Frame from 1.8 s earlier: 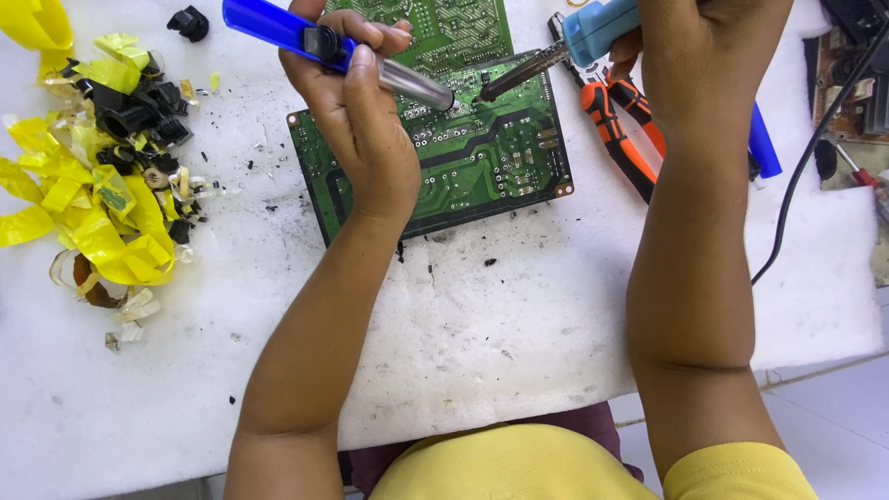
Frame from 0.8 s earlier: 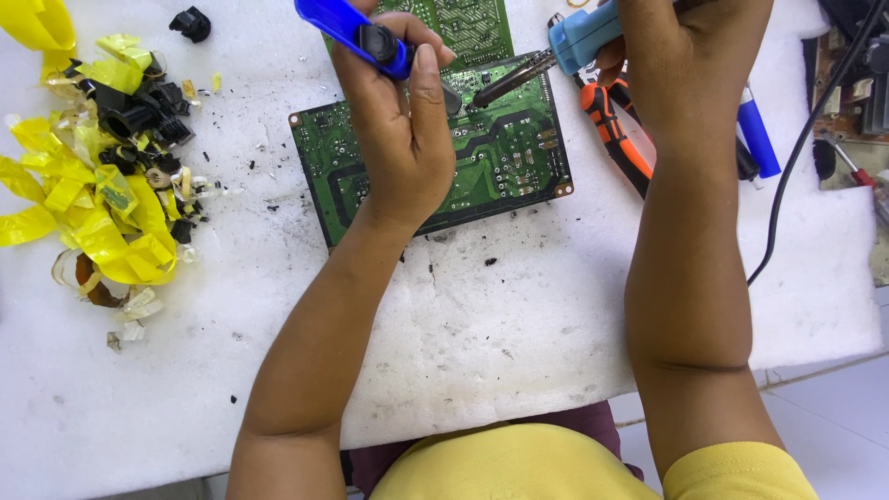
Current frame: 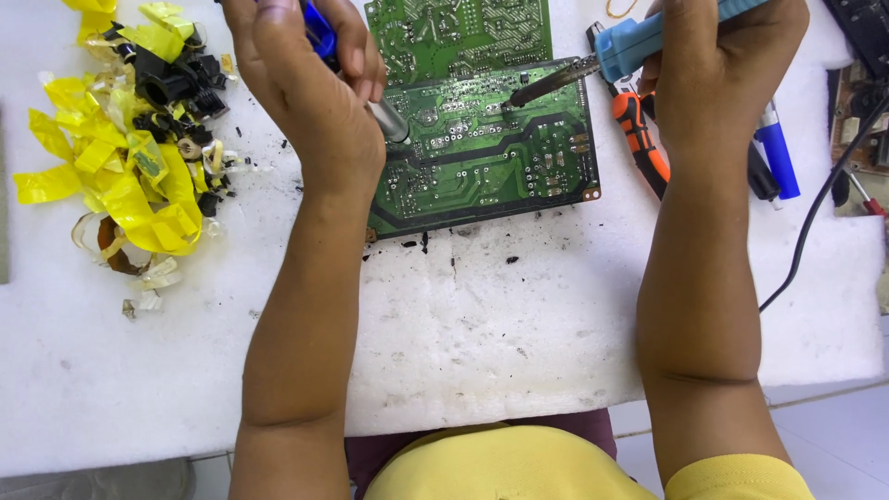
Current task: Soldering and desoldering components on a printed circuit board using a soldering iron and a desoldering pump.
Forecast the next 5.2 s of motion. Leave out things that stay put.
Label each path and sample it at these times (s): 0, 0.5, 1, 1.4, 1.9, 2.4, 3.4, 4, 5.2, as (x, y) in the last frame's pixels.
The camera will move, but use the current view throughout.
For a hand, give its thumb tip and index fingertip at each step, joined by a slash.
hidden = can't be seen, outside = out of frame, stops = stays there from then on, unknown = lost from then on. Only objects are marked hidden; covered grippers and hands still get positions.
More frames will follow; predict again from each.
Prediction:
light blue soldering iron: (624, 49) (618, 51) (618, 51) (621, 48) (583, 62) (577, 63) (583, 59) (587, 55) (594, 53)
blue and silver desoldering pump: (333, 58) (325, 46) (353, 45) (391, 18) (307, 60) (324, 57) (402, 20) (278, 57) (359, 37)
left hand: (290, 9)/outside (292, 8)/outside (337, 8)/outside (414, 15)/outside outside/(328, 51) (285, 7)/outside (432, 19)/outside (156, 3)/(303, 54) (328, 9)/outside
right hand: outside/(662, 32) outside/(663, 53) outside/(652, 36) outside/(655, 33) outside/(588, 39) outside/(587, 32) outside/(591, 25) outside/(600, 15) outside/(612, 18)

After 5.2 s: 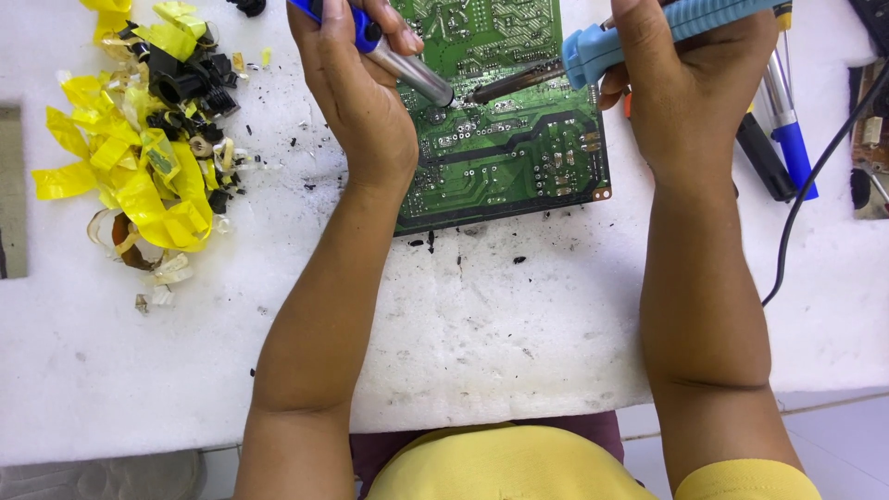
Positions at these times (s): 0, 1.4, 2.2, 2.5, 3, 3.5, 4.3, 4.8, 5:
light blue soldering iron: (606, 50) (634, 39) (606, 48) (602, 50) (598, 51) (603, 48) (596, 51) stops
blue and silver desoldering pump: (367, 35) (318, 55) (368, 34) (380, 26) (393, 19) (293, 49) (361, 38) (373, 32) (405, 25)
left hand: (337, 7)/outside (281, 3)/outside (353, 22)/outside (398, 15)/outside (415, 9)/outside outside/(311, 25) (356, 31)/outside (399, 29)/outside (433, 25)/outside
right hand: outside/(624, 14) outside/(654, 32) outside/(618, 17) outside/(620, 8) outside/(613, 12) outside outside/(604, 18) stops

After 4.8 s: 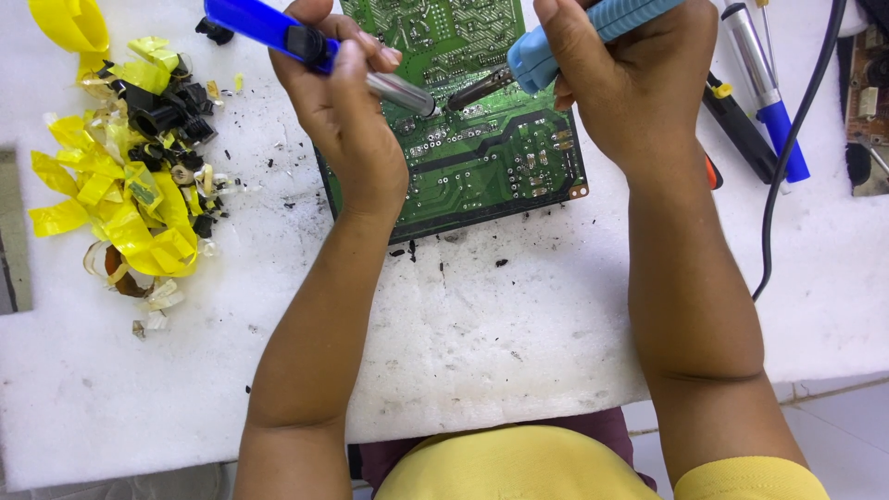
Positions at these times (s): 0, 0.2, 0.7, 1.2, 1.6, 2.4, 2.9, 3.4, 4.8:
light blue soldering iron: (549, 53) (548, 52) (548, 54) (517, 85) (503, 98) (520, 138) (508, 148) (512, 145) (521, 141)
blue and silver desoldering pump: (325, 56) (353, 47) (214, 77) (192, 105) (164, 129) (201, 133) (265, 111) (153, 180) (252, 108)
left hand: (352, 49)/(327, 8) (381, 43)/(355, 3) (43, 78)/(252, 66) (23, 86)/(235, 92) (87, 75)/(101, 79) (177, 122)/(170, 80) (292, 110)/(280, 74) (20, 201)/(184, 177) (271, 88)/(217, 58)
right hand: outside/(556, 25) outside/(555, 19) outside/(559, 16) (499, 40)/(530, 52) (492, 56)/(515, 72) (559, 117)/(537, 122) (538, 125)/(521, 128) (543, 122)/(523, 126) (546, 123)/(533, 121)

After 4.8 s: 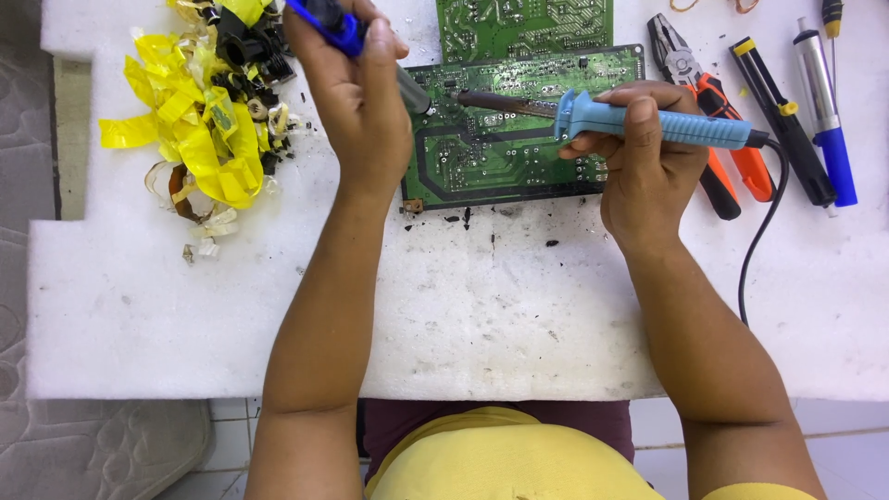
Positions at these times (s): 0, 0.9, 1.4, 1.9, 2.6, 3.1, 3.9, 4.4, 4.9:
light blue soldering iron: (606, 119) (588, 126) (587, 131) (606, 122) (584, 133) (577, 132) (592, 123) (601, 120) (591, 127)
blue and silver desoldering pump: (360, 44) (270, 69) (308, 53) (350, 42) (293, 75) (278, 57) (330, 31) (370, 30) (305, 52)
left hand: (381, 28)/outside (223, 33)/(292, 73) (289, 41)/(307, 28) (352, 25)/outside (201, 64)/(327, 85) (256, 35)/(288, 42) (344, 21)/outside (397, 28)/outside (203, 36)/(342, 68)
right hand: (639, 102)/(618, 102) (611, 110)/(602, 111) (605, 113)/(598, 114) (631, 104)/(620, 105) (603, 121)/(597, 116) (594, 122)/(585, 117) (610, 111)/(601, 107) (618, 108)/(607, 107) (609, 116)/(602, 113)

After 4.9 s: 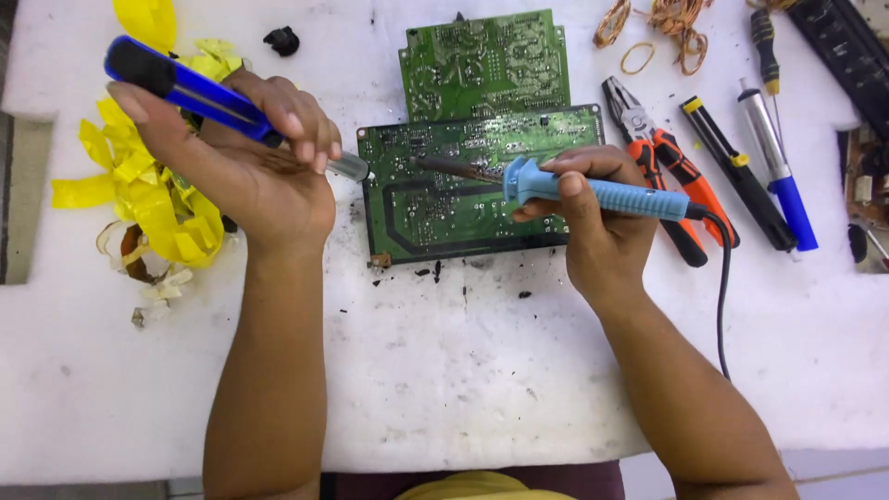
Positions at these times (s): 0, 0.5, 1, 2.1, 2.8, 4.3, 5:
light blue soldering iron: (553, 186) (542, 197) (525, 205) (558, 176) (549, 181) (597, 164) (576, 163)
blue and silver desoldering pump: (254, 125) (213, 122) (231, 123) (265, 108) (205, 130) (418, 131) (188, 145)
left hand: (139, 115)/(296, 137) (174, 107)/(198, 55) (205, 115)/(212, 74) (240, 94)/(266, 66) (167, 115)/(152, 56) (426, 142)/(390, 82) (138, 122)/(129, 46)
right hand: (568, 177)/(562, 173) (556, 188)/(548, 181) (538, 200)/(532, 191) (569, 163)/(566, 159) (556, 168)/(555, 167) (610, 144)/(611, 148) (592, 145)/(587, 147)

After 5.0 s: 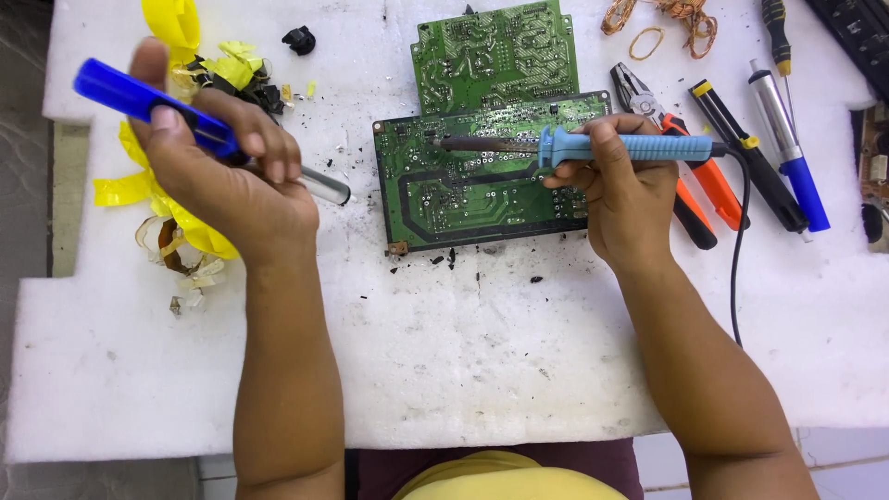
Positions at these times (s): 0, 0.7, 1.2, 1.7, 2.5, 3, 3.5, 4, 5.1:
light blue soldering iron: (583, 147) (635, 123) (649, 115) (663, 111) (724, 91) (688, 97) (672, 103) (653, 119) (634, 125)
blue and silver desoldering pump: (218, 139) (433, 170) (484, 185) (385, 137) (363, 121) (369, 125) (346, 113) (293, 15) (210, 76)
small black plastic piece: (299, 40) (299, 40) (299, 40) (299, 40) (299, 40) (299, 40) (299, 40) (308, 31) (292, 143)
left hand: (174, 118)/(165, 48) (461, 175)/(453, 136) (502, 185)/(498, 137) (422, 142)/(390, 87) (384, 127)/(365, 124) (390, 130)/(370, 127) (369, 118)/(350, 113) (305, 29)/(277, 17) (260, 105)/(194, 62)
right hand: (599, 129)/(594, 132) (662, 101)/(644, 111) (678, 87)/(662, 103) (698, 76)/(674, 98) (792, 56)/(735, 77) (748, 60)/(699, 84) (727, 64)/(684, 89) (701, 74)/(654, 106) (682, 79)/(638, 110)

